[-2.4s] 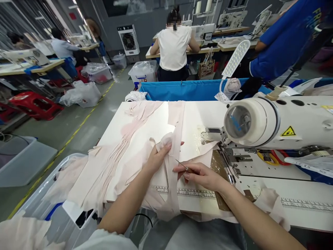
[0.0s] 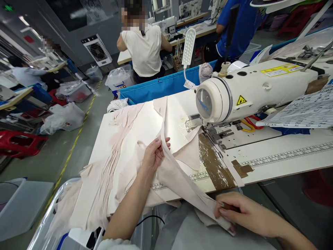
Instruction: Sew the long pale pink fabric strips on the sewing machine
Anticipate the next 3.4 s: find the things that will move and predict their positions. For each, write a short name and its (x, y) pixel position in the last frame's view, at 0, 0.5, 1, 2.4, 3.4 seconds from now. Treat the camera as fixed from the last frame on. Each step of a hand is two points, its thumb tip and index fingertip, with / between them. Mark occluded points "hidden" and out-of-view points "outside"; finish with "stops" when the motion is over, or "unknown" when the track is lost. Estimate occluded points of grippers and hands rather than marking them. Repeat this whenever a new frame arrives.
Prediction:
long pale pink fabric strip: (171, 163) (182, 156) (186, 162) (181, 167) (164, 161)
wooden-handled awl: (224, 206) (253, 198) (284, 190) (229, 229) (276, 142)
left hand: (162, 140)/(165, 139) (175, 145)/(174, 142) (197, 174)/(192, 177) (179, 147)/(182, 142) (160, 146)/(157, 134)

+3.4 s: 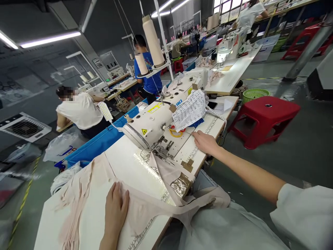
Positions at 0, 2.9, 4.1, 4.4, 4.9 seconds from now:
long pale pink fabric strip: (139, 205) (155, 184) stops
pale pink fabric piece: (166, 172) (163, 172) (137, 156) stops
small grey flat piece: hidden hidden (204, 133) (211, 132) (225, 129)
white paper slip: (228, 105) (228, 105) (228, 105) (225, 100) (224, 99)
left hand: (126, 192)/(120, 182) (155, 163)/(152, 162) unknown
right hand: (195, 138)/(192, 134) (165, 131)/(166, 130) (203, 134)/(203, 137) (227, 106)/(226, 106) (234, 94)/(232, 95)

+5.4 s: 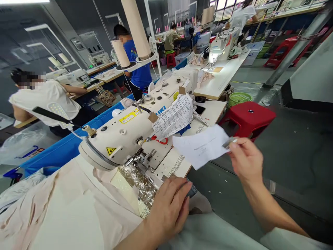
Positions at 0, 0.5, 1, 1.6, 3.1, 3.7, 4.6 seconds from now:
small grey flat piece: (227, 144) (191, 150) (179, 154) (178, 155) (181, 147) (184, 155) hidden
white paper slip: (202, 147) (175, 157) (169, 162) (168, 160) (172, 158) (171, 159) (174, 155)
left hand: (185, 197)/(193, 183) (191, 182)/(186, 164) (190, 180)/(185, 164) (190, 181)/(186, 164) (188, 180)/(186, 164) (188, 180)/(186, 164) (185, 176)/(187, 162)
right hand: (229, 143)/(231, 144) (194, 151)/(196, 154) (180, 154)/(182, 156) (179, 154)/(184, 156) (183, 149)/(188, 152) (184, 154)/(191, 156) (192, 158)/(191, 159)

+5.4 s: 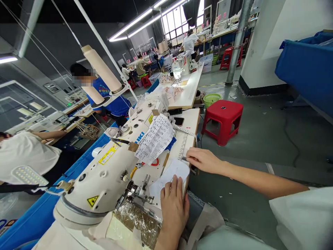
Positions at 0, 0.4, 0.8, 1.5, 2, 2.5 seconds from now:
small grey flat piece: (184, 160) (181, 153) (190, 139) hidden hidden (177, 154)
white paper slip: (170, 177) (171, 172) (184, 148) (195, 107) (192, 111) (189, 110)
handwritten paper sheets: (155, 140) (155, 140) (155, 140) (140, 131) (126, 123) (125, 123)
left hand: (182, 193)/(181, 179) (184, 198)/(183, 178) (175, 181)/(175, 171) unknown
right hand: (187, 161)/(189, 165) (180, 157)/(182, 160) (189, 142)/(192, 144) (199, 112)/(201, 116) (193, 120)/(196, 123) (180, 155)/(182, 157)

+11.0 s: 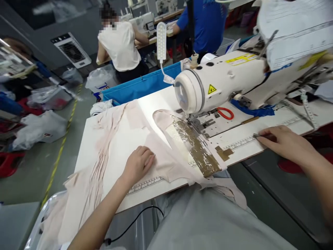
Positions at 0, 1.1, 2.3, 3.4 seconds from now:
long pale pink fabric strip: (166, 161) (167, 158) (162, 152) (166, 155)
small grey flat piece: (256, 136) (218, 190) (160, 147) (165, 151)
left hand: (152, 155)/(152, 155) (158, 160)/(164, 150) (158, 159)/(163, 152) (157, 161)/(164, 154)
right hand: (257, 137)/(257, 136) (223, 191)/(230, 201) (165, 150)/(163, 148) (169, 153)/(167, 152)

